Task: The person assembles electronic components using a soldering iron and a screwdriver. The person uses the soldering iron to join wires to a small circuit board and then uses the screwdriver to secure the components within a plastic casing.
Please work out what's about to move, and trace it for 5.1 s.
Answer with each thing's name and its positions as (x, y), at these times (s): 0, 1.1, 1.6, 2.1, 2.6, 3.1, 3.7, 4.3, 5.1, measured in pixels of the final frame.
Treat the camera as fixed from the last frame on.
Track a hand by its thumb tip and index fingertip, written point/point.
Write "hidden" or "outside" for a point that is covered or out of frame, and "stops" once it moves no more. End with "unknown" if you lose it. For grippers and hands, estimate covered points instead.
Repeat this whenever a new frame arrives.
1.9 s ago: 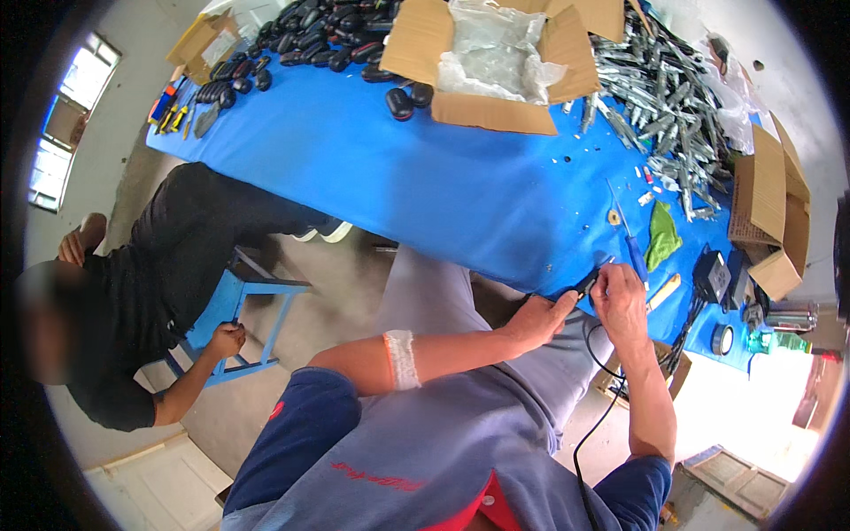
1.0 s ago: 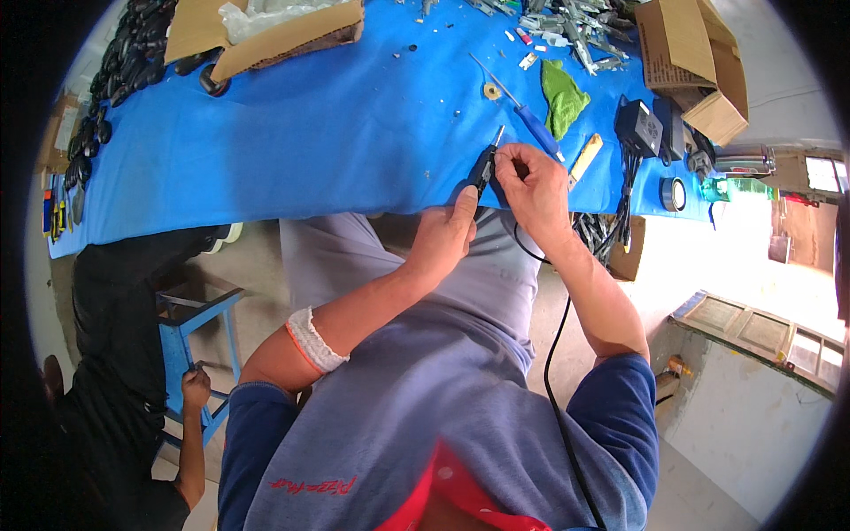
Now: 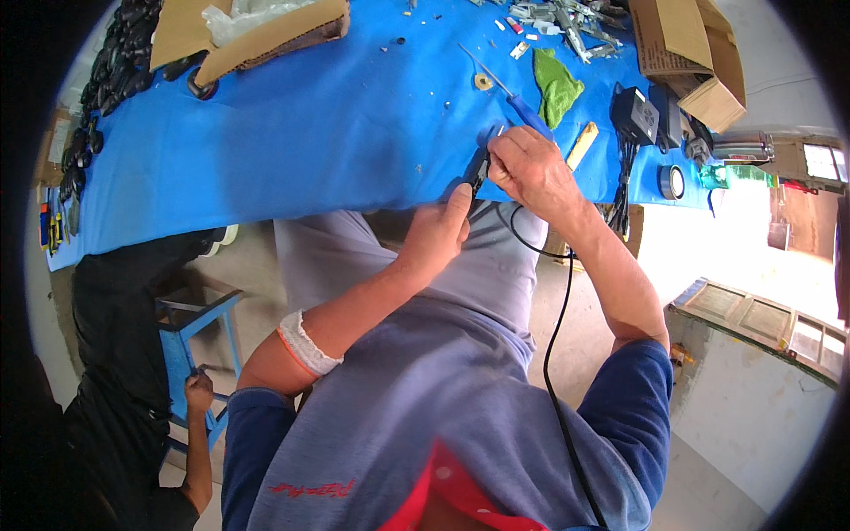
left hand: (467, 184)/(458, 232) (472, 198)/(457, 238) (471, 189)/(454, 236) (476, 192)/(459, 237) (468, 201)/(458, 230) (461, 193)/(444, 237) (461, 186)/(447, 234) (460, 197)/(446, 237) (457, 195)/(453, 241)
right hand: (498, 157)/(498, 150) (501, 161)/(500, 163) (503, 157)/(504, 152) (508, 159)/(506, 166) (501, 162)/(496, 169) (499, 164)/(503, 166) (498, 165)/(504, 162) (489, 164)/(494, 173) (493, 166)/(497, 171)

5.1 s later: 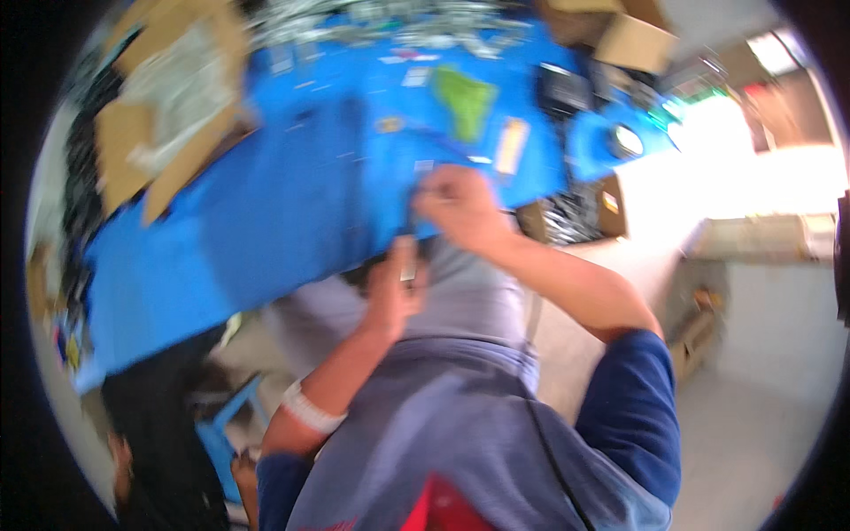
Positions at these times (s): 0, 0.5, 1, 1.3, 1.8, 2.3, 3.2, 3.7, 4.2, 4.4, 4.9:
black pen-shaped tool with metal tip: (410, 223) (420, 210) stops
left hand: (399, 239)/(412, 282) (409, 229)/(418, 281) (416, 227)/(426, 276) (409, 224)/(420, 279) (408, 221)/(427, 272) (416, 223)/(426, 271) (414, 224)/(421, 272) (411, 221)/(427, 272) (413, 223)/(427, 275) (418, 224)/(429, 273) (416, 228)/(433, 271)
right hand: (423, 201)/(430, 204) (439, 190)/(439, 192) (447, 194)/(443, 191) (444, 194)/(436, 188) (437, 190)/(434, 182) (437, 187)/(440, 191) (446, 190)/(444, 187) (438, 188)/(441, 187) (442, 180)/(445, 188) (444, 181)/(445, 188) (443, 193)/(441, 192)

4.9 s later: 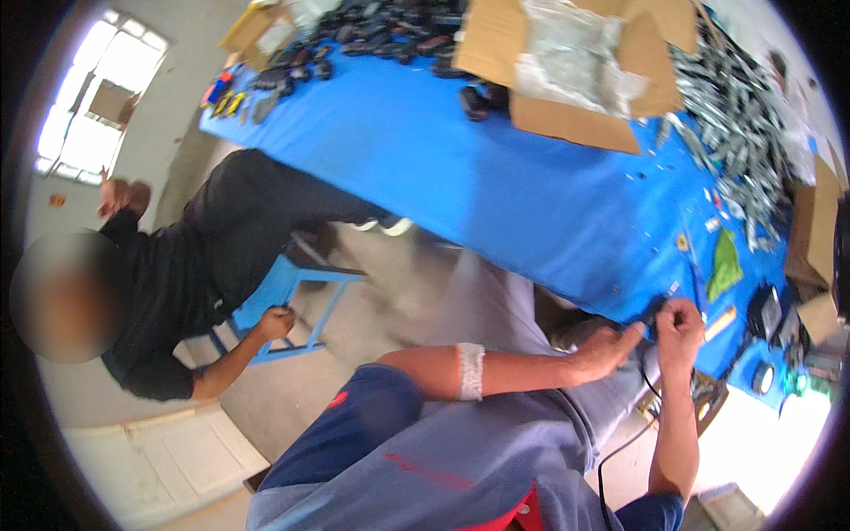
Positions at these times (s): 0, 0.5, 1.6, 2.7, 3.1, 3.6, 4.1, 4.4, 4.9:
left hand: (638, 323)/(616, 358) (632, 316)/(605, 354) (630, 310)/(610, 351) (627, 307)/(612, 351) (634, 313)/(610, 352) (640, 316)/(611, 352) (638, 311)/(616, 349) (633, 304)/(616, 347) (631, 303)/(614, 347)
right hand: (666, 315)/(666, 313) (660, 314)/(666, 306) (662, 304)/(664, 303) (664, 299)/(657, 302) (659, 296)/(655, 301) (663, 297)/(660, 303) (658, 290)/(655, 295) (658, 291)/(656, 295) (666, 297)/(663, 299)

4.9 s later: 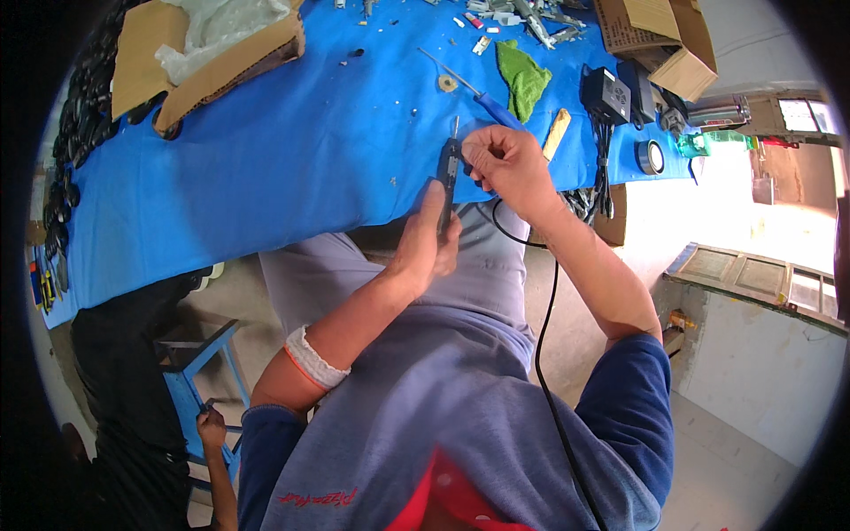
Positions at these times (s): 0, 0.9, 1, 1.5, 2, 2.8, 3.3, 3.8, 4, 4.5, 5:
blue-handled screwdriver: (483, 101) (483, 101) (483, 101) (483, 101) (483, 101) (483, 101) (483, 101) (483, 101) (487, 101) (565, 158) (546, 226)
right hand: (466, 149)/(466, 153) (464, 153)/(454, 138) (466, 153)/(452, 140) (467, 147)/(452, 140) (459, 153)/(452, 140) outside outside (548, 171)/(548, 162) (519, 141)/(533, 124) (584, 183)/(588, 172) (581, 233)/(589, 224)

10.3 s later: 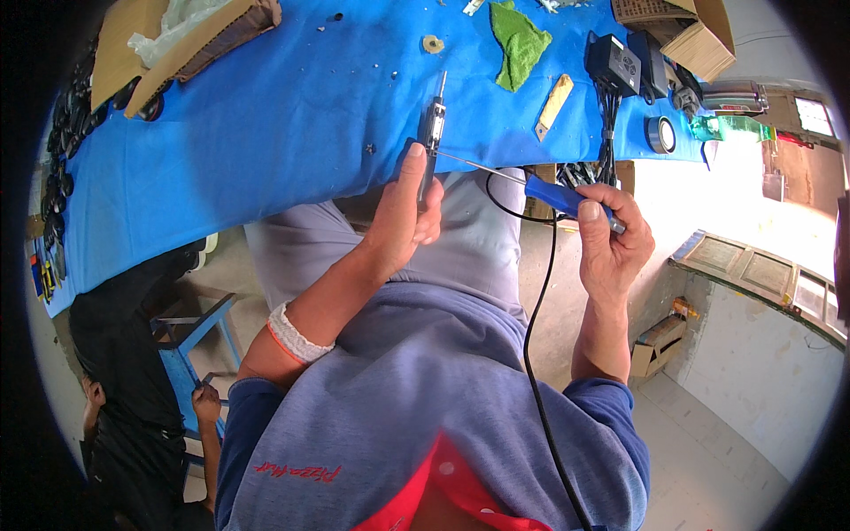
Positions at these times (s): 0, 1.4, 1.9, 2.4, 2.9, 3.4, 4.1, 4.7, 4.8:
blue-handled screwdriver: (538, 189) (543, 185) (539, 183) (538, 180) (532, 160) (531, 139) (542, 159) (541, 167) (539, 166)
right hand: (578, 202)/(583, 195) (605, 190)/(604, 191) (596, 189)/(601, 191) (597, 186)/(599, 188) (614, 153)/(597, 155) (591, 124)/(590, 122) (613, 156)/(606, 153) (616, 171)/(600, 166) (611, 170)/(599, 167)

